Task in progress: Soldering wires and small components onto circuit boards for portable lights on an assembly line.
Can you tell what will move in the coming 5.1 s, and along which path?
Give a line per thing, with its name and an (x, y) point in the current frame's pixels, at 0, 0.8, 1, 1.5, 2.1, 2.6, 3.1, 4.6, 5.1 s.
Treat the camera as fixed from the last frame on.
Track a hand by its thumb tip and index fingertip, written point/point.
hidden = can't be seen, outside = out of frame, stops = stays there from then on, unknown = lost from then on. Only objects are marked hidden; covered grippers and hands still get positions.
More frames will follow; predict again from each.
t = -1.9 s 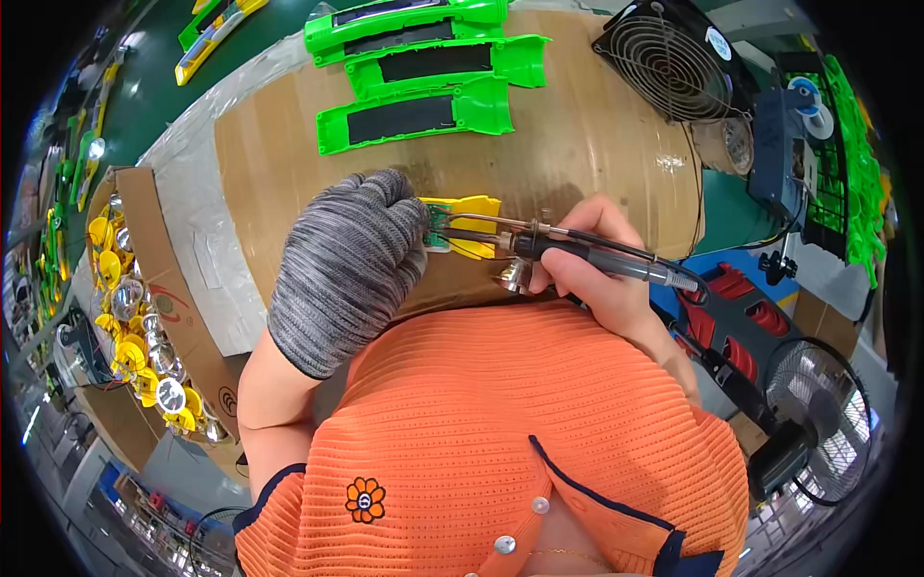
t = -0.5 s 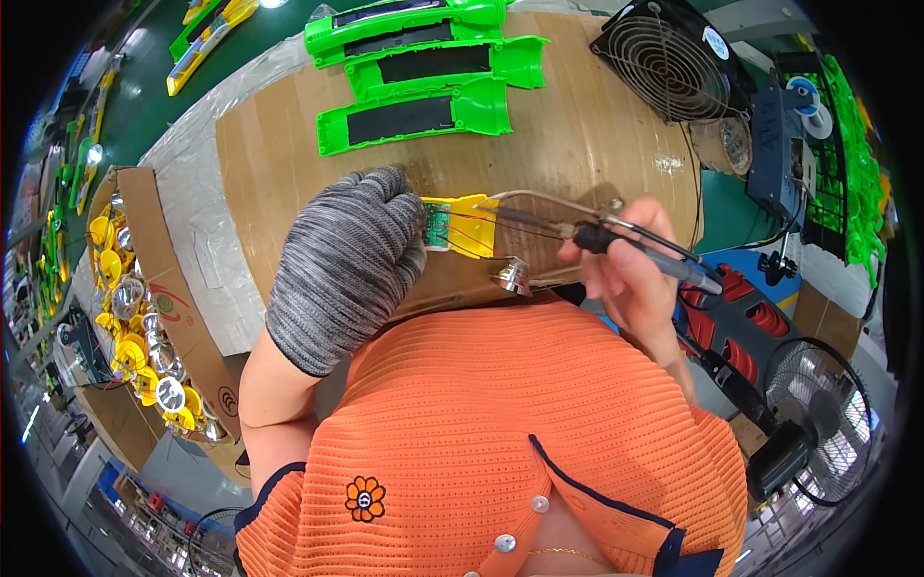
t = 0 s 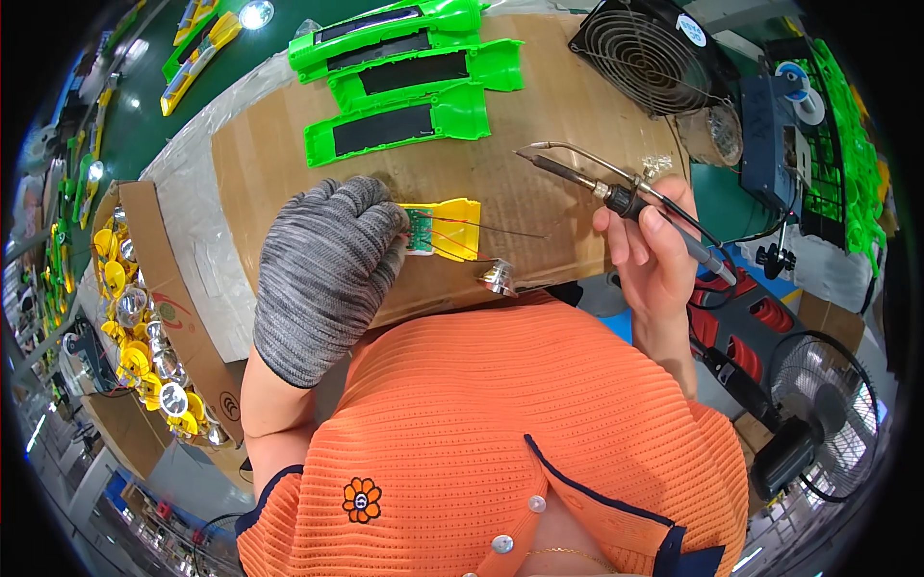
soldering iron with solder feed tube: (628, 203) (550, 144) (579, 173) (560, 186) (547, 187) (550, 181) (551, 185) (602, 191) (603, 188)
green flashlight shell with black panel: (397, 125) (430, 142) (482, 179) (485, 185) (486, 184) (485, 182) (483, 182) (489, 179) (494, 177)
left hand: (388, 242)/(392, 224) (361, 172)/(356, 158) (399, 189)/(405, 173) (405, 186)/(413, 174) (409, 184)/(411, 177) (411, 183)/(413, 174) (409, 182)/(413, 169) (406, 182)/(406, 173) (431, 236)/(444, 218)
right hand: (650, 213)/(648, 198) (549, 145)/(557, 138) (583, 172)/(593, 167) (564, 186)/(578, 182) (545, 190)/(562, 182) (551, 179)/(562, 176) (549, 185)/(562, 178) (607, 194)/(618, 185) (616, 190)/(620, 187)

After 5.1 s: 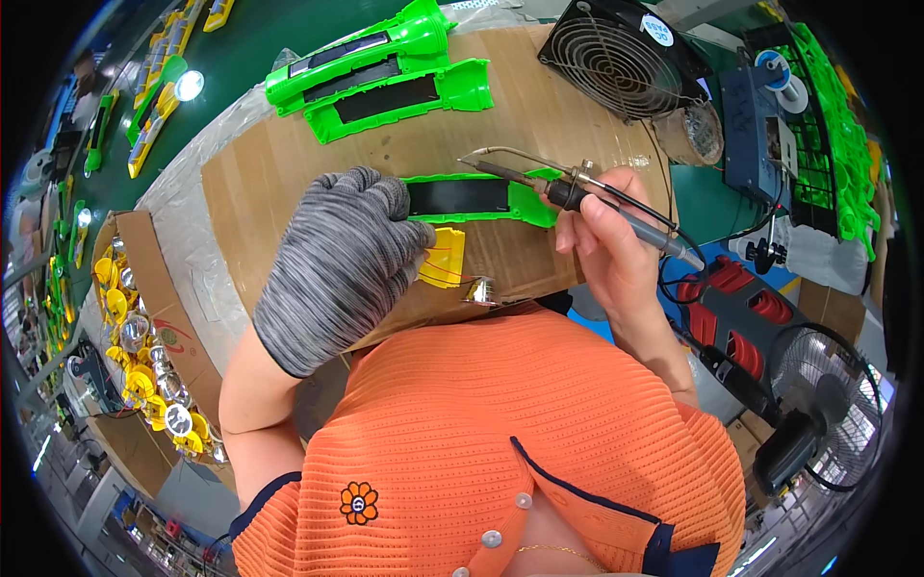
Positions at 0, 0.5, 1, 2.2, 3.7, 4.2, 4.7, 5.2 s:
soldering iron with solder feed tube: (577, 201) (590, 210) (570, 210) (566, 171) (547, 249) (529, 266) (525, 265) (595, 199)
yellow flashlight housing with circuit board: (437, 257) (437, 257) (437, 257) (437, 257) (405, 230) stops
green flashlight shell with black panel: (469, 198) (451, 203) (459, 200) (442, 176) (406, 173) stops
left hand: (411, 258)/(422, 241) (428, 226)/(437, 209) (431, 218)/(432, 207) (426, 197)/(423, 190) (385, 260)/(385, 244) (381, 255)/(388, 239) (383, 256)/(389, 238) (378, 246)/(384, 223)
right hand: (589, 203)/(595, 198) (610, 208)/(611, 198) (569, 214)/(580, 203) (583, 172)/(579, 168) (554, 252)/(567, 237) (528, 270)/(546, 254) (521, 273)/(540, 253) (607, 208)/(613, 199)

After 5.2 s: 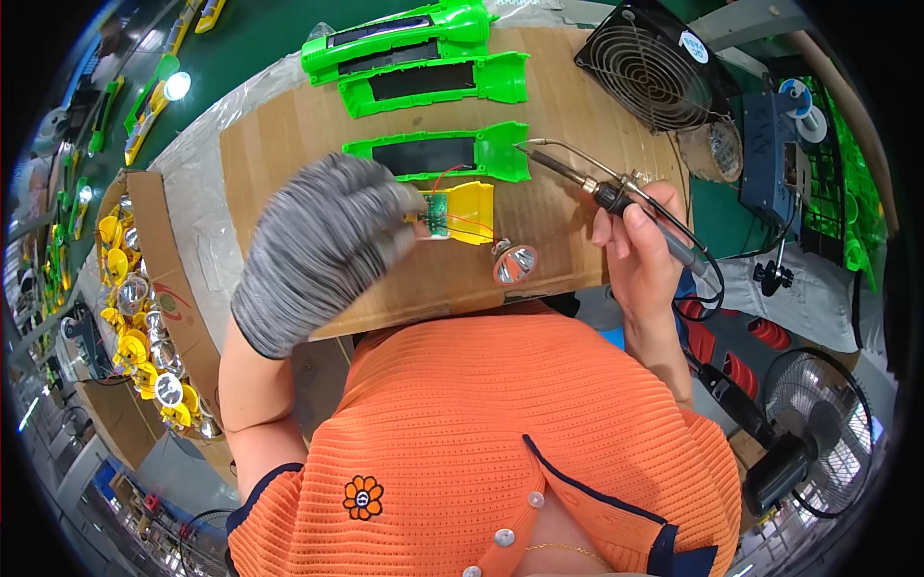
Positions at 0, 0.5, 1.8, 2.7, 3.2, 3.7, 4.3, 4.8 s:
soldering iron with solder feed tube: (618, 201) (638, 198) (646, 203) (650, 203) (650, 194) (657, 199) (642, 206) (648, 186)
yellow flashlight housing with circuit board: (430, 213) (459, 237) (228, 26) stops
green flashlight shell with black panel: (436, 156) (460, 201) outside stops
green flashlight shell with black panel: (394, 32) (394, 32) (401, 70) (421, 193) stops
green flashlight shell with black panel: (432, 81) (432, 81) (432, 81) (449, 101) (431, 133) (404, 143) stops
green flashlight shell with black panel: (390, 58) (390, 58) hidden (417, 56) (395, 90) (350, 111) stops
green flashlight shell with black panel: hidden hidden (428, 13) (421, 26) (418, 31) (424, 41) (395, 49) (395, 49)
yellow flashlight housing with circuit board: hidden hidden (157, 39) (157, 39) (157, 39) (157, 39) (170, 34) (214, 78)
left hand: (398, 225)/(408, 201) (410, 258)/(440, 198) (364, 120)/(396, 40) (451, 100)/(438, 36) (411, 135)/(417, 89) (415, 82)/(437, 45) (187, 40)/(182, 42) (123, 80)/(121, 69)
right hand: (630, 211)/(636, 203) (651, 208)/(657, 203) (656, 209)/(660, 220) (665, 212)/(668, 221) (665, 202)/(669, 209) (675, 206)/(675, 224) (652, 207)/(654, 211) (666, 195)/(667, 209)

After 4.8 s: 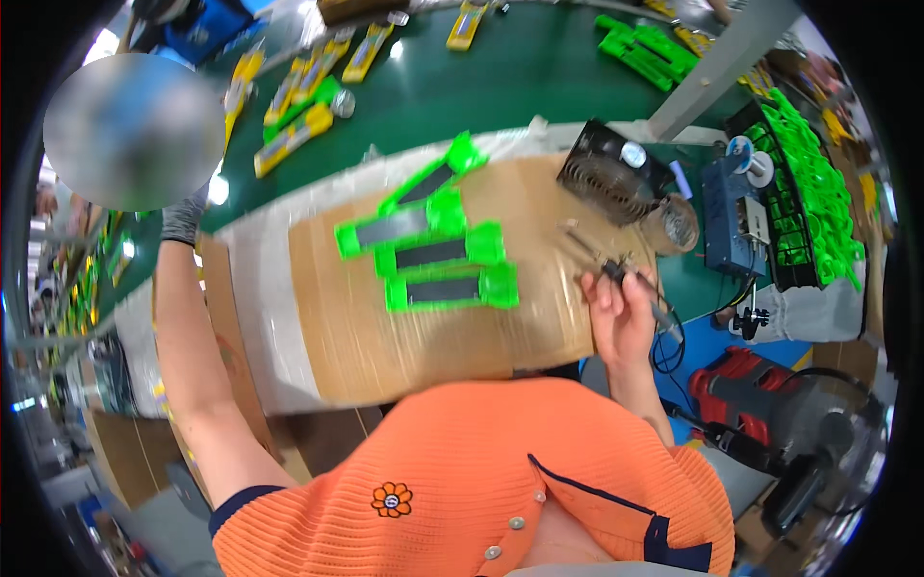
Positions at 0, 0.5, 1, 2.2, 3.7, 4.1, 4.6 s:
soldering iron with solder feed tube: (616, 273) (610, 272) (546, 344) (515, 337) (551, 289) (537, 293) (525, 297)
green flashlight shell with black panel: (450, 290) (450, 290) (450, 290) (450, 290) (455, 288) (482, 292) (484, 292)
yellow flashlight housing with circuit board: (286, 174) (427, 330) (435, 331) stops
left hand: (213, 147)/(210, 136) (376, 349)/(385, 316) (425, 344)/(432, 329) (417, 332)/(422, 327) (386, 300)/(387, 288) (426, 296)/(429, 287) (431, 291)/(433, 284)
right hand: (630, 277)/(633, 288) (628, 276)/(624, 287) (554, 350)/(563, 335) (513, 342)/(527, 334) (560, 291)/(567, 281) (538, 293)/(547, 289) (526, 296)/(535, 293)

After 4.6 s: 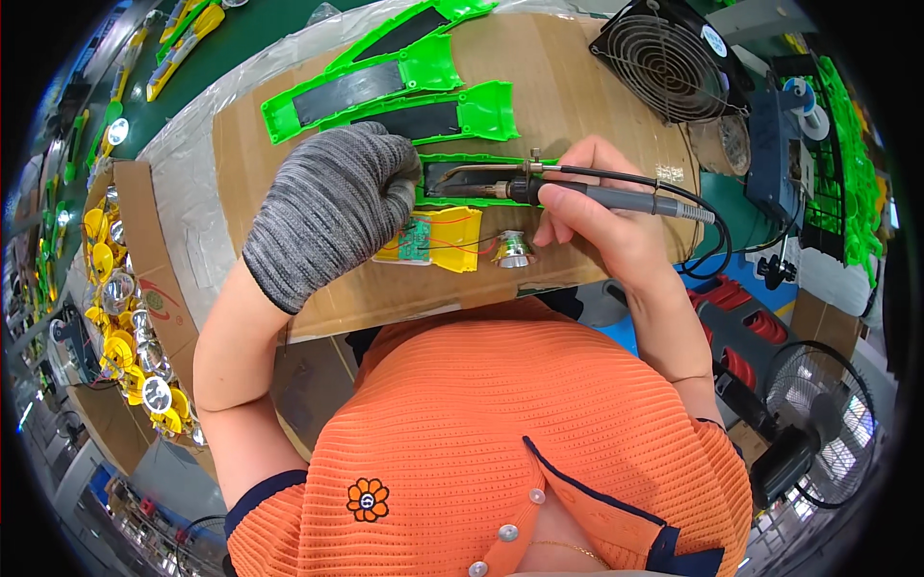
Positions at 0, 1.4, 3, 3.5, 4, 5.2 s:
soldering iron with solder feed tube: (546, 192) (613, 198) (608, 211) (633, 207) (611, 169) (595, 257)
green flashlight shell with black panel: (476, 180) (487, 181) hidden hidden (484, 159) (454, 164)
yellow flashlight housing with circuit board: (409, 238) (409, 238) (409, 238) (409, 238) (409, 238) (448, 226)
right hand: (548, 192)/(559, 188) (624, 197)/(629, 189) (609, 214)/(621, 208) (637, 215)/(644, 205) (620, 177)/(625, 168) (604, 258)/(615, 248)

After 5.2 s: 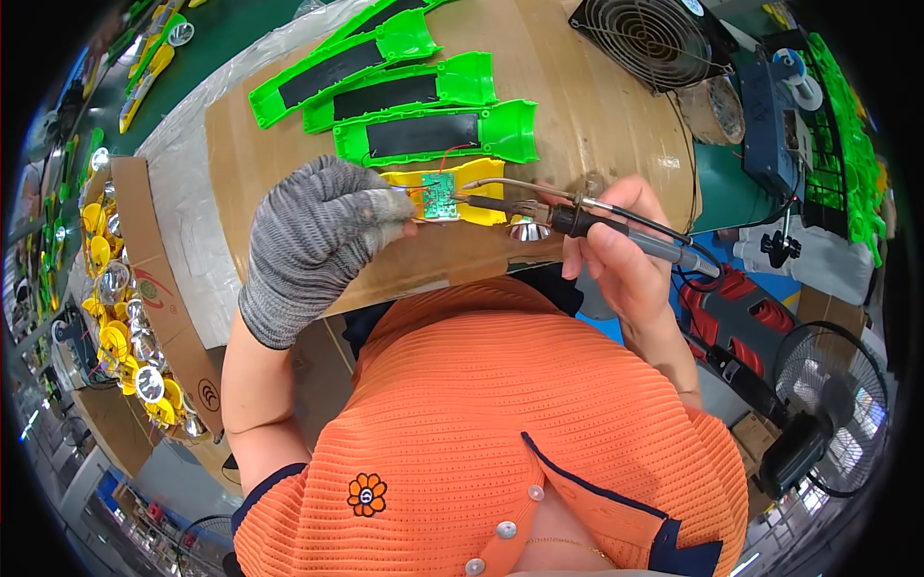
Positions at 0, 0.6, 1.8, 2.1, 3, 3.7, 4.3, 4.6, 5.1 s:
soldering iron with solder feed tube: (585, 225) (567, 229) (645, 153) (653, 160) (651, 170) (652, 163) (657, 143) (668, 168) (577, 223)
green flashlight shell with black panel: (435, 136) (435, 136) (452, 132) (447, 153) outside outside outside outside hidden
green flashlight shell with black panel: (397, 94) (397, 94) (397, 94) (397, 94) (397, 94) (397, 94) (399, 108) (409, 127) (402, 128)
yellow flashlight housing with circuit board: (429, 195) (433, 193) (429, 194) (457, 204) (252, 12) stops
yellow flashlight housing with circuit board: hidden hidden hidden hidden outside outside (401, 212) (401, 212) (411, 212)
left hand: (400, 232)/(404, 204) (403, 219)/(416, 197) (392, 144)/(424, 100) (398, 227)/(430, 152) outside (180, 9)/outside (343, 172)/(354, 137) (345, 181)/(369, 156) (397, 230)/(399, 212)
right hand: (594, 225)/(606, 215) (572, 231)/(586, 219) (664, 165)/(665, 160) (662, 165)/(667, 165) (663, 172)/(668, 171) (652, 164)/(658, 167) (676, 156)/(676, 166) (692, 185)/(688, 182) (588, 224)/(598, 214)

